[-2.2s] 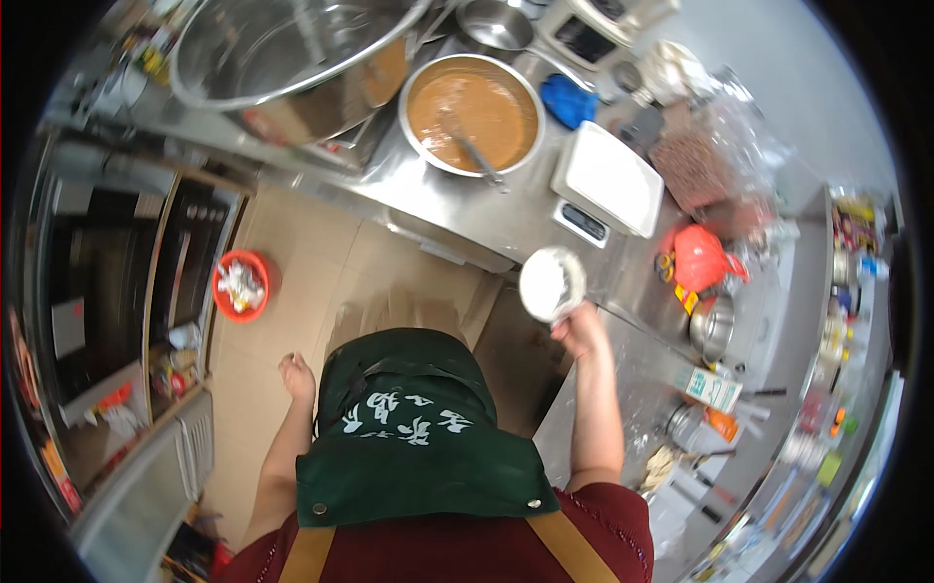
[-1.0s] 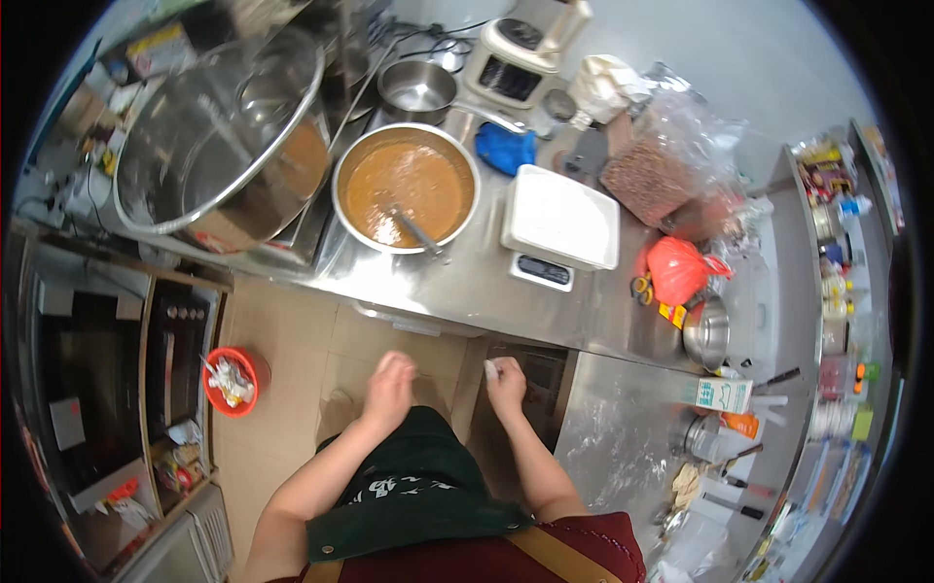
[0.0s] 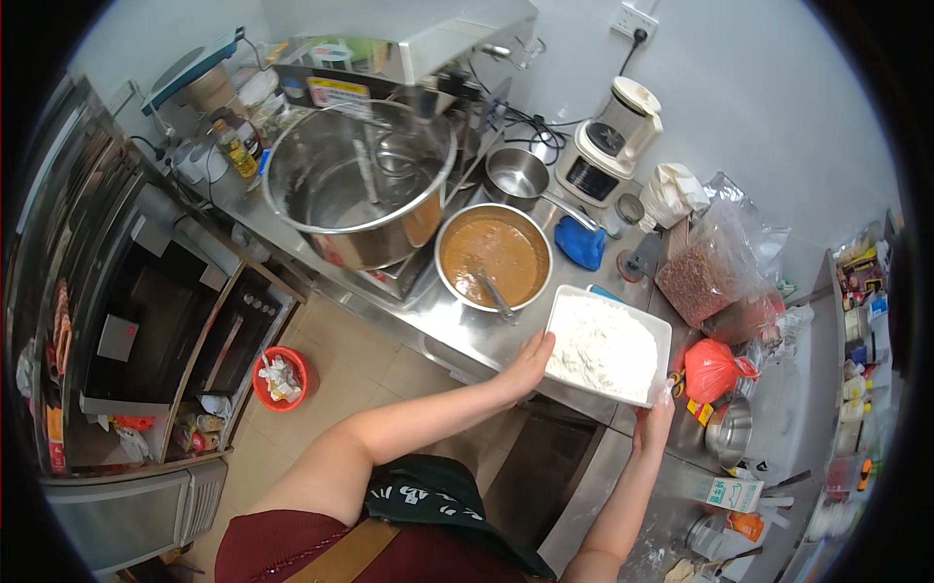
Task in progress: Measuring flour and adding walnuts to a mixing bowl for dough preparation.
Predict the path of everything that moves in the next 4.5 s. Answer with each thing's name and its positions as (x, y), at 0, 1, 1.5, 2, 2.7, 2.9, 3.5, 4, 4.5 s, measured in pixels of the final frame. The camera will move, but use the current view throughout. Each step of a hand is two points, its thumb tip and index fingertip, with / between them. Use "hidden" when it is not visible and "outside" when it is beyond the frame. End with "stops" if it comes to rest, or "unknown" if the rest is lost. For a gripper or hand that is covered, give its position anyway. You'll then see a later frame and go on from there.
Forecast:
white rectangular plastic tub: (606, 345) (312, 183) (305, 149) (305, 121) (359, 151) (353, 141) (358, 120) (354, 109) (349, 96)
left hand: (548, 333)/(545, 329) (279, 157)/(302, 176) (279, 142)/(324, 149) (282, 188)/(310, 145) (310, 187)/(338, 139) (306, 182)/(334, 139) (318, 190)/(340, 146) (320, 186)/(341, 152) (322, 171)/(344, 146)
right hand: (670, 381)/(653, 370) (357, 266)/(397, 180) (354, 209)/(404, 162) (339, 170)/(384, 125) (401, 153)/(435, 116) (444, 176)/(477, 153) (461, 187)/(502, 168) (442, 140)/(468, 126) (462, 115)/(494, 103)

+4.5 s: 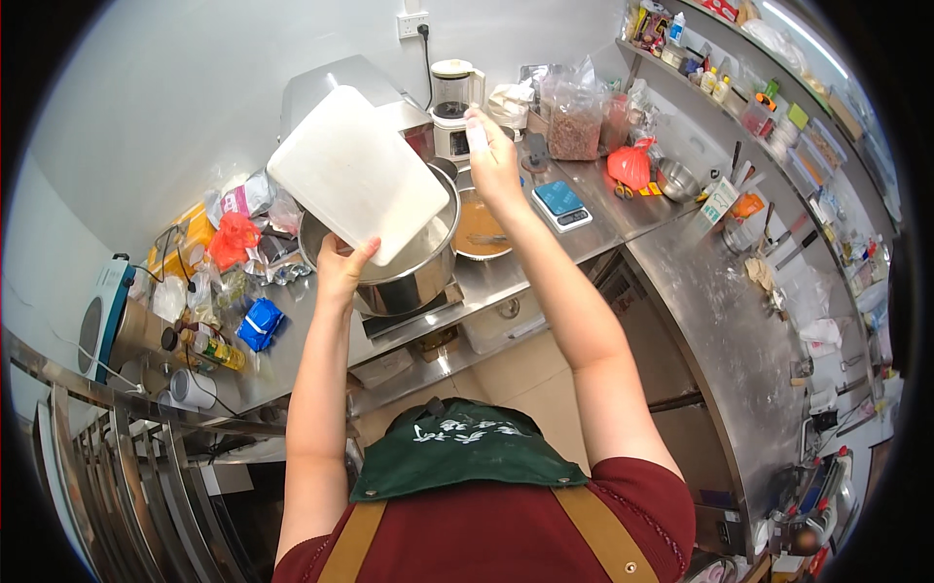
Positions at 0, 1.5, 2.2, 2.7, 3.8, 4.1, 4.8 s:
white rectangular plastic tub: (358, 175) (325, 166) (336, 173) (563, 165) (556, 192) (558, 200) (558, 200)
left hand: (378, 239)/(354, 228) (348, 212)/(353, 218) (363, 214)/(361, 223) (554, 216)/(531, 187) (549, 216)/(546, 196) (588, 284)/(585, 265) (551, 481)/(540, 489)
right hand: (467, 126)/(463, 115) (388, 129)/(380, 107) (395, 208)/(378, 173) (579, 334)/(581, 323) (632, 362)/(632, 363) (636, 331)/(632, 325) (582, 352)/(577, 346)

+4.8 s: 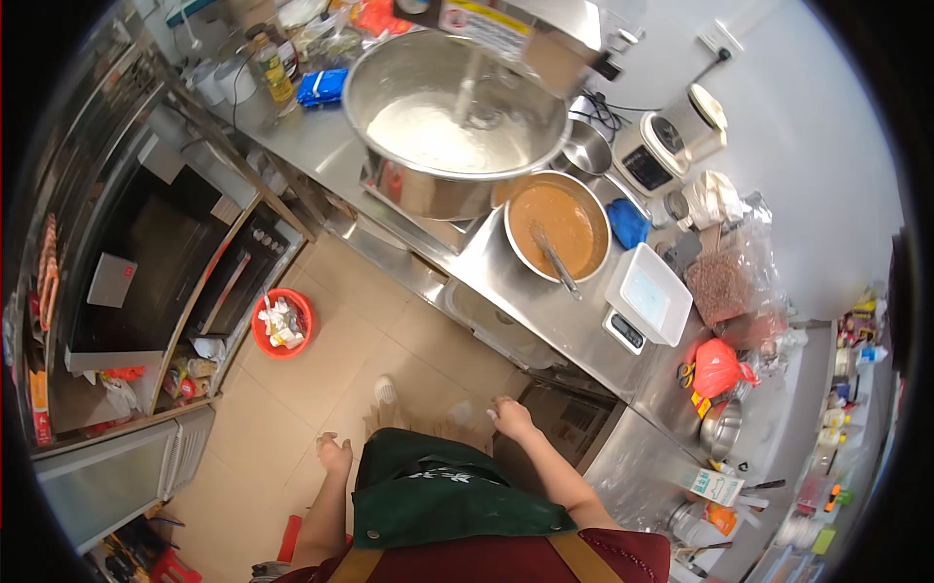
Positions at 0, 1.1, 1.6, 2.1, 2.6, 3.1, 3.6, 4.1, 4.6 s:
metal measuring cup: hidden hidden hidden hidden (516, 291) (518, 301) (490, 336) (540, 356) (672, 332)
left hand: (347, 443)/(334, 437) (424, 371)/(415, 364) (435, 366)/(427, 359) (437, 366)/(430, 358) (421, 373)/(416, 368) (374, 400)/(371, 397) (346, 429)/(345, 427) (328, 399)/(327, 401) (368, 380)/(366, 380)
right hand: (491, 412)/(496, 404) (539, 309)/(542, 300) (549, 307)/(556, 304) (530, 287)/(537, 287) (510, 292)/(513, 298) (521, 310)/(518, 314) (500, 345)/(494, 349) (552, 368)/(542, 372) (683, 346)/(672, 351)

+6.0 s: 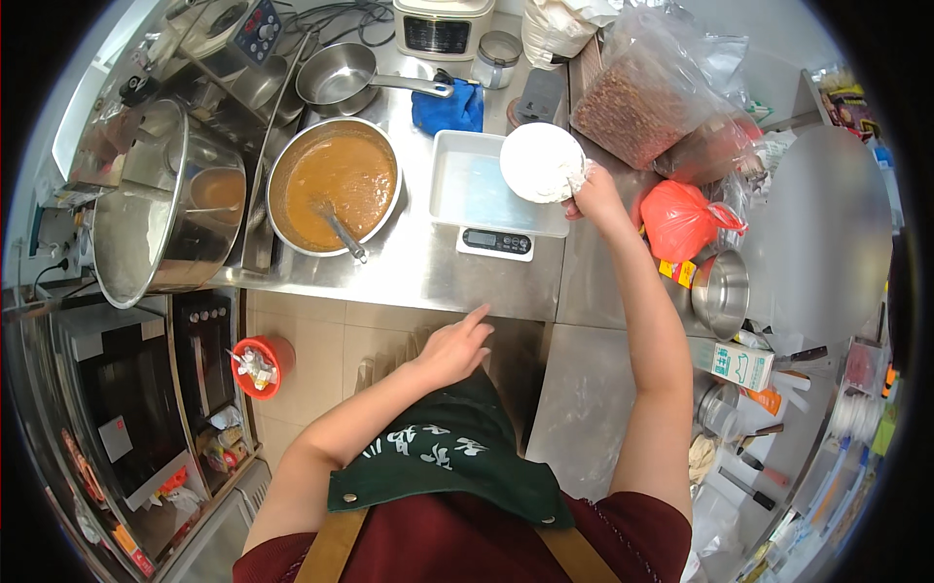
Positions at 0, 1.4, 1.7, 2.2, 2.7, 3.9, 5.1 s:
metal measuring cup: (541, 162) (546, 160) (556, 159) (441, 291) (437, 241) (424, 236) (509, 284)
left hand: (484, 352)/(486, 332) (324, 408)/(321, 402) (321, 412)/(316, 406) (328, 425)/(322, 422) (343, 430)/(329, 430) (344, 433)/(333, 432) (296, 407)/(285, 402)
right hand: (567, 169)/(561, 176) (565, 149)/(575, 140) (575, 153)/(584, 152) (459, 289)/(457, 299) (450, 248)/(452, 252) (437, 247)/(436, 246) (526, 295)/(520, 306)

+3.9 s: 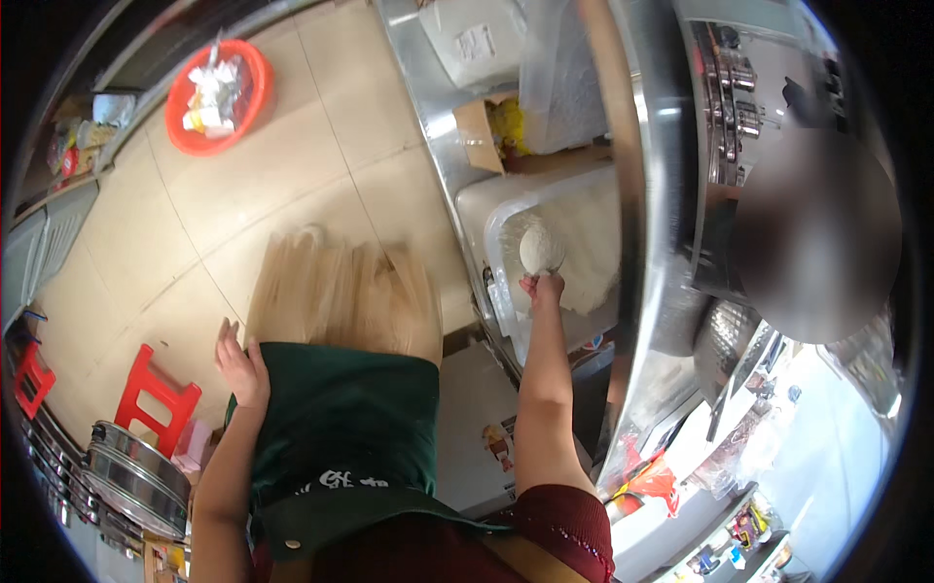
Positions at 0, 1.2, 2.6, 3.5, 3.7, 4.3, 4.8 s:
metal measuring cup: (541, 248) (635, 467) (708, 427) (709, 425) (712, 431) (718, 447) (712, 451)
left hand: (249, 341)/(234, 325) (266, 324)/(249, 290) (251, 323)/(226, 292) (242, 330)/(218, 298) (242, 332)/(216, 302) (238, 334)/(213, 304) (236, 339)/(211, 308)
right hand: (539, 272)/(536, 266) (633, 483)/(619, 481) (710, 448)/(709, 446) (711, 442)/(724, 438) (714, 444)/(721, 444) (719, 469)/(717, 467) (711, 473)/(713, 469)

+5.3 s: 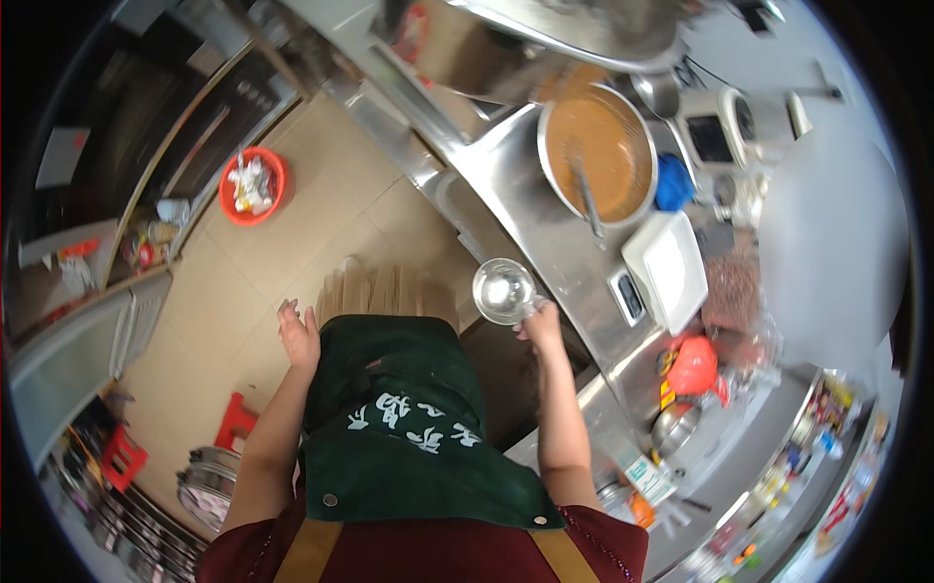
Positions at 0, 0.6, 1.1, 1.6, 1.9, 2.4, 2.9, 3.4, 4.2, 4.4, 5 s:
metal measuring cup: (504, 290) (498, 232) (485, 212) (490, 223) (462, 254) (615, 310) (687, 294) (678, 272) (687, 273) (690, 277) (689, 282)
left hand: (308, 310)/(294, 302) (274, 360)/(264, 360) (275, 354)/(267, 353) (256, 346)/(246, 344) (249, 322)/(239, 319) (265, 271)/(253, 267) (264, 274)/(250, 272) (262, 286)/(248, 286) stops
right hand: (520, 296)/(515, 307) (504, 228)/(508, 228) (492, 220)/(492, 218) (496, 239)/(493, 239) (469, 270)/(464, 269) (620, 338)/(613, 334) (693, 323)/(687, 319) (690, 296)/(690, 293) (696, 304)/(690, 299) (697, 308)/(690, 303) (695, 311)/(688, 308)

